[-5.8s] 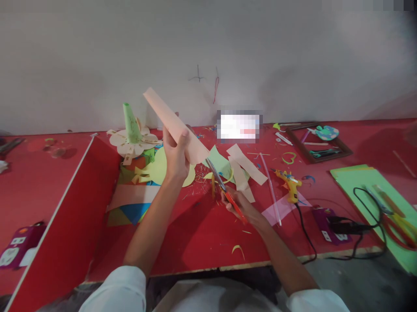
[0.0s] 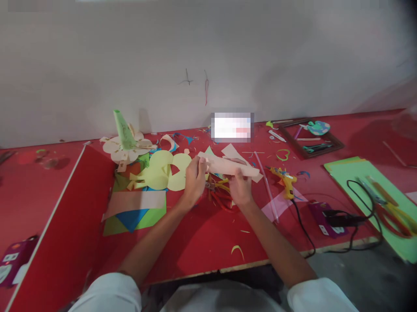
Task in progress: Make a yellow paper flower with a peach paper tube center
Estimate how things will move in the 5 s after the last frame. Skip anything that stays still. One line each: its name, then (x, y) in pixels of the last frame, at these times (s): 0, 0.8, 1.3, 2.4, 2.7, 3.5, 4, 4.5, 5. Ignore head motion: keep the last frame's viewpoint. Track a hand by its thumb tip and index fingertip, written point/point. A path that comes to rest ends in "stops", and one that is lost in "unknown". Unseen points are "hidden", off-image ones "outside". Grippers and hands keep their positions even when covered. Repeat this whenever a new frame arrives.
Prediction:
right hand: (236, 167)/(233, 160) (238, 165)/(241, 157) (231, 170)/(234, 162) (236, 169)/(243, 162) (241, 164)/(243, 161) (234, 168)/(237, 162) (236, 167)/(241, 162) stops

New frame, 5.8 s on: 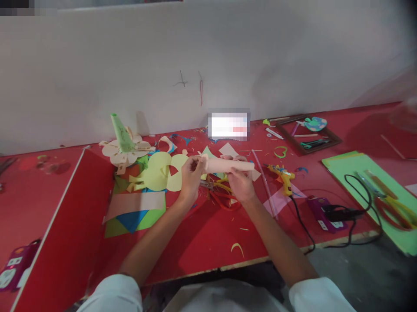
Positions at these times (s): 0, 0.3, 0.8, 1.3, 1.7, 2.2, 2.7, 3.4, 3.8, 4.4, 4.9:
peach paper tube: (225, 165) (232, 164) (233, 154) (227, 155) stops
scissors with red and yellow handles: (216, 187) (216, 187) (216, 187) (216, 187) (213, 190) (216, 178) (217, 178) (225, 203) stops
yellow paper flower cutout: (166, 172) (166, 172) (170, 171) (163, 169) (166, 173) (168, 172) (174, 173) (192, 170) (210, 193) (214, 185) (211, 183)
left hand: (205, 156)/(203, 164) (193, 150)/(198, 157) (158, 169)/(153, 159) (152, 172)/(156, 163) (152, 171)/(151, 153) (169, 174)/(172, 172) (180, 176)/(175, 166) (189, 161)/(185, 159) (203, 177)/(211, 171) (208, 177)/(205, 176) (206, 184)/(204, 181)
right hand: (231, 168)/(238, 161) (241, 161)/(242, 157) (230, 151)/(232, 146) (229, 191)/(226, 188) (226, 199)/(221, 189) (221, 186)/(227, 181) (223, 186)/(228, 180) (205, 178)/(205, 163) (219, 176)/(211, 178) (220, 179)/(216, 179) (222, 175)/(219, 176)

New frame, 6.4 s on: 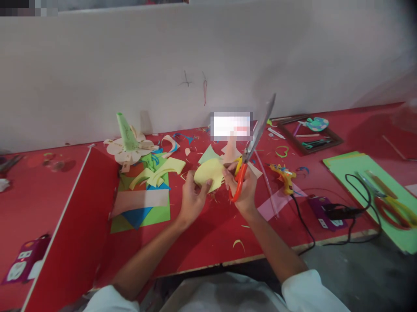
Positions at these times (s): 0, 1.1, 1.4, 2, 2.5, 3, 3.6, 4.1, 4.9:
scissors with red and yellow handles: (245, 159) (234, 171) (237, 174) (227, 184) (217, 189) (217, 188) (217, 188) (220, 189) (224, 185)
yellow paper flower cutout: (209, 174) (207, 175) (208, 174) (195, 156) (193, 153) (195, 155) (200, 158) (206, 162) (211, 166)
left hand: (211, 179)/(202, 177) (204, 170)/(198, 174) (204, 169)/(198, 174) (190, 151)/(184, 157) (187, 151)/(180, 154) (187, 153)/(182, 156) (196, 155)/(189, 158) (201, 159)/(194, 164) (204, 163)/(199, 169)
right hand: (221, 170)/(229, 172) (217, 178)/(227, 179) (212, 182)/(227, 186) (216, 195)/(220, 195) (212, 206)/(217, 202) (211, 204)/(219, 205) (211, 205)/(213, 204) (217, 203)/(209, 202) (219, 202)/(213, 206)

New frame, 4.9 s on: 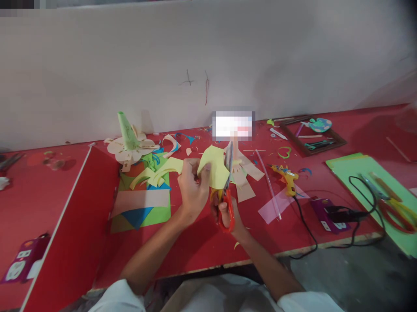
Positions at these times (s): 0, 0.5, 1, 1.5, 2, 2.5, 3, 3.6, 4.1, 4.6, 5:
scissors with red and yellow handles: (227, 186) (221, 185) (220, 190) (224, 187) (220, 197) (175, 195) (176, 186) stops
yellow paper flower cutout: (214, 166) (192, 157) (199, 163) (209, 165) (202, 162) (188, 155) (219, 179) (224, 172) (229, 188) (217, 193) (218, 205)
left hand: (207, 163)/(201, 169) (190, 150)/(181, 164) (202, 157)/(190, 168) (208, 161)/(198, 172) (196, 161)/(192, 165) (185, 152)/(175, 161) (224, 189)/(214, 188) (190, 167)/(193, 154) (219, 196)/(223, 181) (200, 179)/(197, 166) (223, 212)/(227, 194)
right hand: (221, 203)/(215, 206) (218, 202)/(211, 196) (215, 205)/(214, 204) (220, 204)/(215, 201) (207, 194)/(211, 195) (175, 197)/(173, 195) (223, 177)/(220, 176) (229, 181)/(228, 169) (231, 186)/(230, 172) (239, 179)/(239, 174) (240, 183)/(235, 181)

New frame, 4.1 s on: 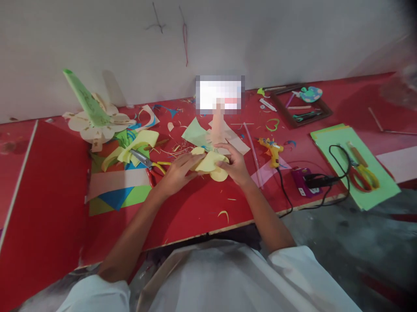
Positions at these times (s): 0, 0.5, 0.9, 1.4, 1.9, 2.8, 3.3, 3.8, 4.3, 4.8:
yellow paper flower cutout: (211, 163) (199, 169) (201, 181) stops
translucent hot glue stick: (253, 154) (253, 154) (253, 154) (253, 154) (255, 155) (232, 170) (229, 170) (231, 180) (223, 182) (212, 184)
yellow hot glue gun: (272, 152) (272, 152) (272, 152) (272, 152) (272, 152) (271, 146) (247, 155) (224, 162) (227, 160) (228, 154)
left hand: (202, 172)/(205, 157) (180, 155)/(176, 141) (206, 188)/(211, 170) (212, 188)/(214, 168) (215, 167)/(218, 161) (213, 171)/(211, 180) (208, 172)/(210, 171) (211, 184)/(214, 183) (207, 185)/(210, 183) (206, 183)/(208, 187)
right hand: (213, 161)/(214, 147) (222, 153)/(223, 149) (224, 159)/(219, 156) (250, 159)/(255, 159) (248, 164)/(247, 171) (273, 155)/(277, 158) (244, 160)/(247, 159) (229, 176)/(221, 158) (228, 171)/(226, 154) (230, 173)/(231, 154)

